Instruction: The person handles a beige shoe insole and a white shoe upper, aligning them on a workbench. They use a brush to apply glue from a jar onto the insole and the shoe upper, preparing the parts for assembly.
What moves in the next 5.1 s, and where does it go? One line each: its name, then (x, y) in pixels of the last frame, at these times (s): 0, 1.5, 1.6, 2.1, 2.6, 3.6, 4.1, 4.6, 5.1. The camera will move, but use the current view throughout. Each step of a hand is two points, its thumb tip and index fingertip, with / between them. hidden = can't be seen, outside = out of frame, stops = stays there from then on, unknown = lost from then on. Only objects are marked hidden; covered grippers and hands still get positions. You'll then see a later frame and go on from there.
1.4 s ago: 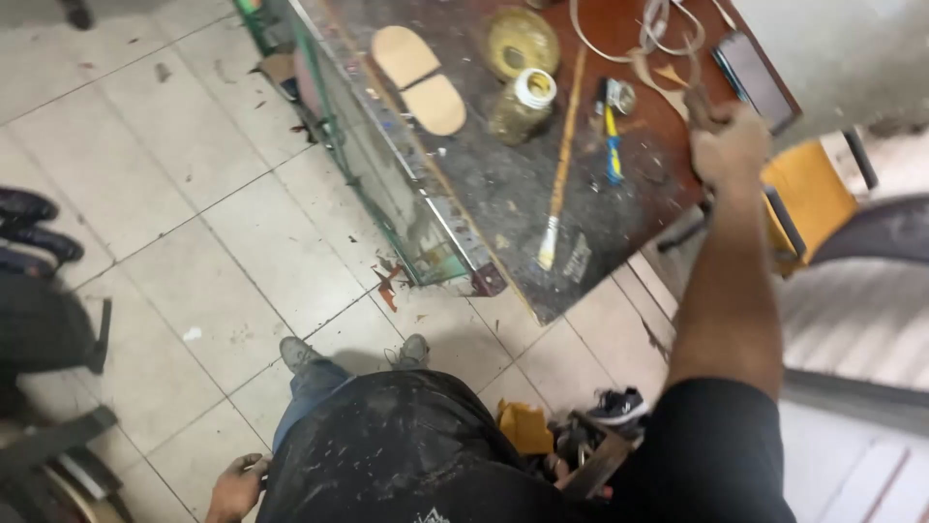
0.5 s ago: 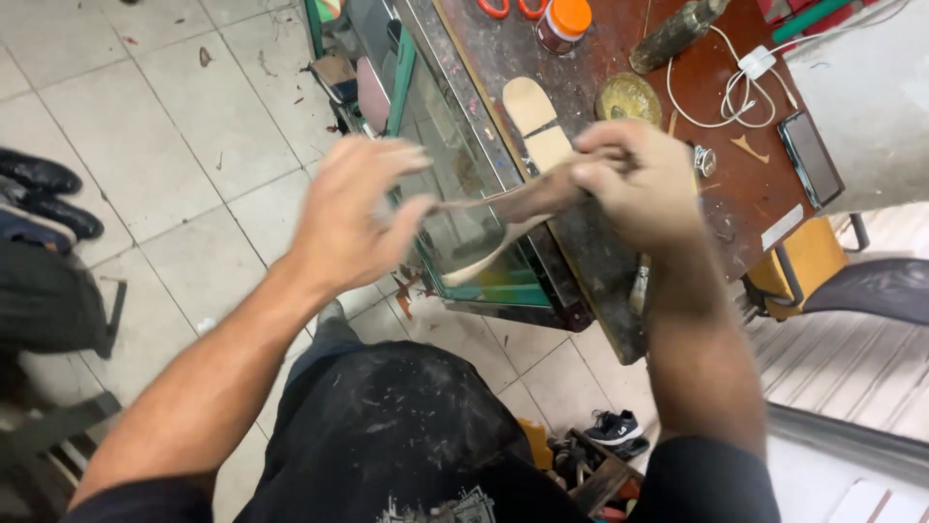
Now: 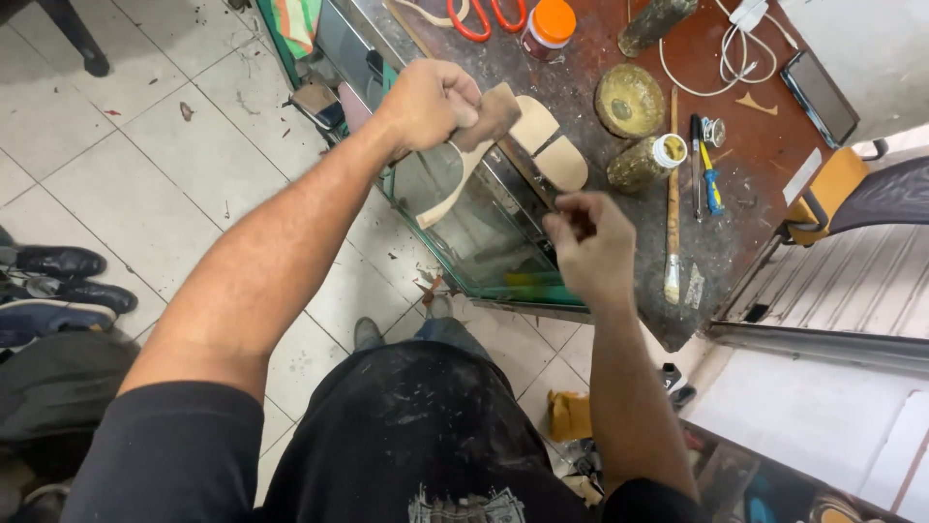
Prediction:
brown leather scrap with thin prongs: (482, 128) (487, 158) (477, 176) (467, 173) (470, 172) (471, 169) (466, 172) (455, 161) (452, 163)
beige rounded insole piece: (533, 123) (514, 162) (508, 172) (496, 204) (476, 225) (463, 219) (459, 222) (450, 209) (444, 209)
left hand: (461, 115)/(478, 111) (500, 144)/(501, 135) (484, 152)/(489, 152) (461, 165)/(481, 175) (465, 206)/(452, 184) (425, 234)/(448, 180) (427, 234)/(440, 166) (424, 218)/(434, 172) (405, 233)/(428, 176)
right hand: (549, 224)/(560, 207) (524, 174)/(546, 181) (517, 190)/(539, 201) (511, 222)/(525, 258) (482, 265)/(483, 291) (468, 264)/(476, 281) (455, 279)/(467, 283) (468, 249)/(464, 254) (462, 234)/(460, 253)

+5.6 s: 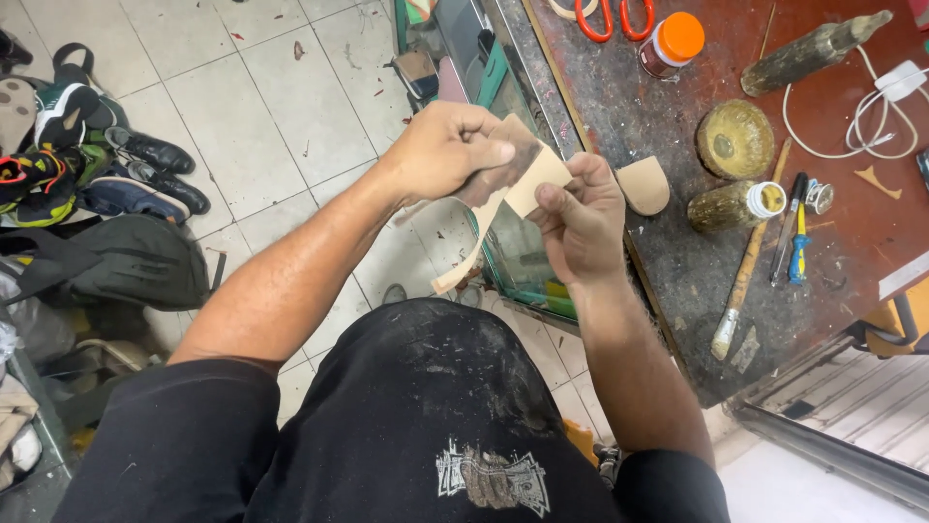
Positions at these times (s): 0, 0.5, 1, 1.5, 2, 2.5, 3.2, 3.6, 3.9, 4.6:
brown leather scrap with thin prongs: (496, 167) (504, 124) (556, 114) (598, 106) stops
beige rounded insole piece: (537, 180) (540, 225) (570, 294) (480, 254) (380, 255) (366, 382) outside outside outside outside
left hand: (517, 157)/(517, 152) (492, 131)/(488, 148) (672, 124)/(680, 88) (459, 271)/(470, 219) (356, 262)/(347, 242) (347, 399)/(334, 377) outside outside outside outside
right hand: (544, 186)/(570, 174) (557, 227)/(577, 209) (587, 301)/(603, 286) (511, 254)/(516, 239) (417, 266)/(428, 236) (391, 380)/(388, 357) outside outside outside outside

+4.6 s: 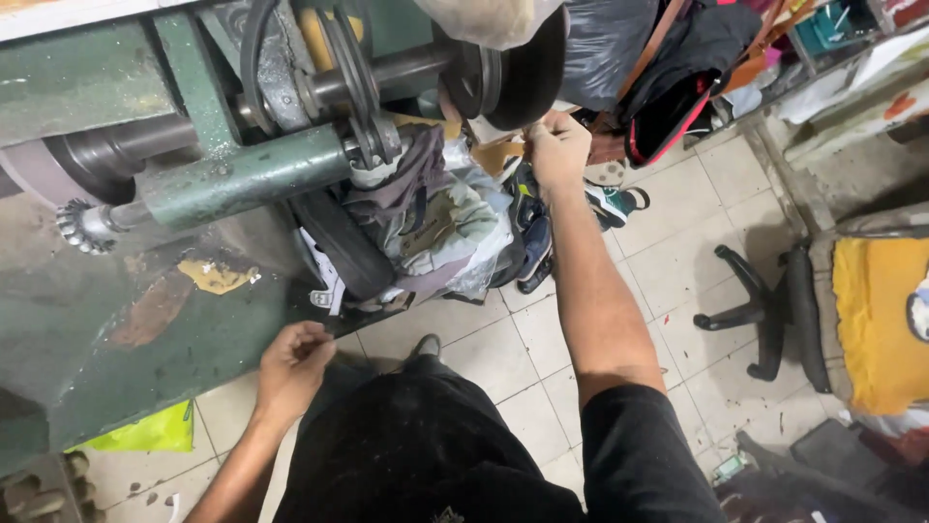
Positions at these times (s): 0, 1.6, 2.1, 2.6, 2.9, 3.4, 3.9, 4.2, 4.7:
beige rounded insole piece: (540, 128) hidden hidden hidden (280, 518) outside outside outside outside
left hand: (332, 346)/(322, 331) (404, 295)/(397, 286) (84, 390)/(83, 402) outside outside outside outside outside outside

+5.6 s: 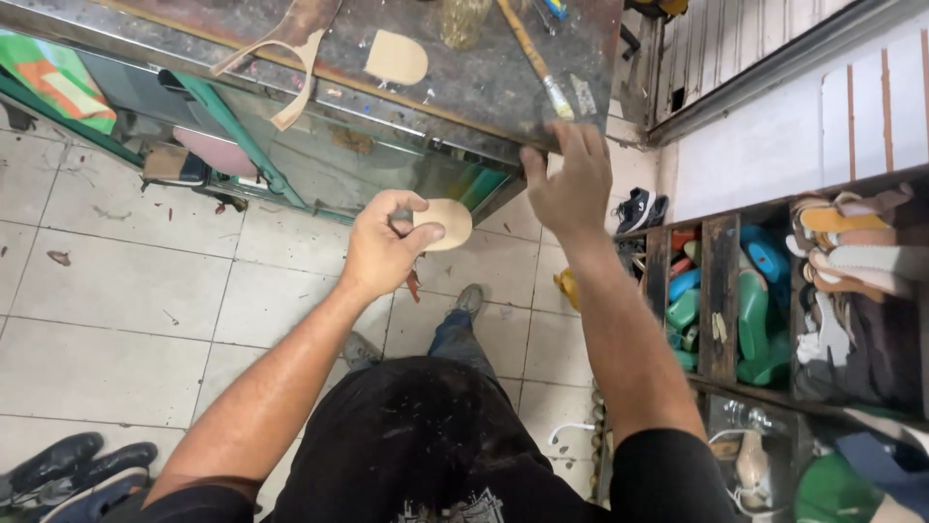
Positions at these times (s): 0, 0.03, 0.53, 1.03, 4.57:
beige rounded insole piece: (441, 224) (448, 215) (527, 84) (521, 88) hidden
long wooden-handled brush: (523, 41) (523, 41) outside (534, 3) hidden
left hand: (433, 228)/(418, 205) (441, 220)/(427, 200) (534, 107)/(514, 72) (518, 122)/(515, 97) unknown
right hand: (524, 153)/(547, 131) (528, 136)/(550, 115) (572, 63)/(569, 52) (577, 92)/(558, 77) unknown

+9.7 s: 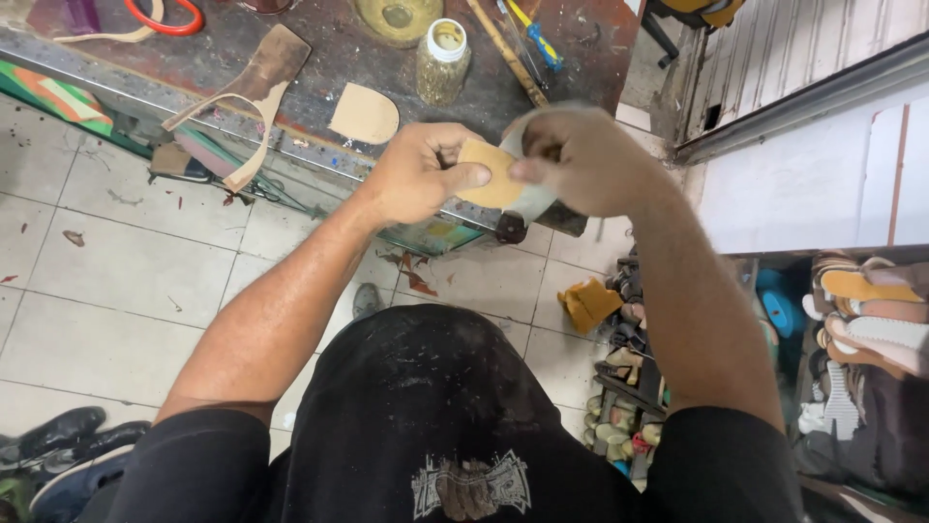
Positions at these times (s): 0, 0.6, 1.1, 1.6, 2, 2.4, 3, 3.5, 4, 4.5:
beige rounded insole piece: (489, 173) (470, 172) (465, 181) (452, 186) (428, 201) (393, 223) (375, 263) (375, 247) (359, 249) (363, 244)
white leather cutout with long prongs: (531, 167) (527, 158) (523, 174) (508, 176) (485, 184) (442, 219) (412, 244) (420, 238) (415, 240) (413, 234)
left hand: (486, 174)/(490, 161) (457, 158)/(456, 151) (455, 165)/(453, 156) (439, 175)/(437, 165) (416, 199)/(413, 184) (406, 226)/(399, 209) (379, 257)/(383, 246) (384, 252)/(386, 237) (374, 251)/(378, 238) (380, 244)/(377, 232)
right hand: (517, 162)/(510, 147) (514, 168)/(519, 153) (508, 183)/(514, 169) (486, 193)/(497, 173) (457, 201)/(469, 181) (437, 221)/(445, 205) (428, 247)/(427, 244) (427, 244)/(425, 230) stops

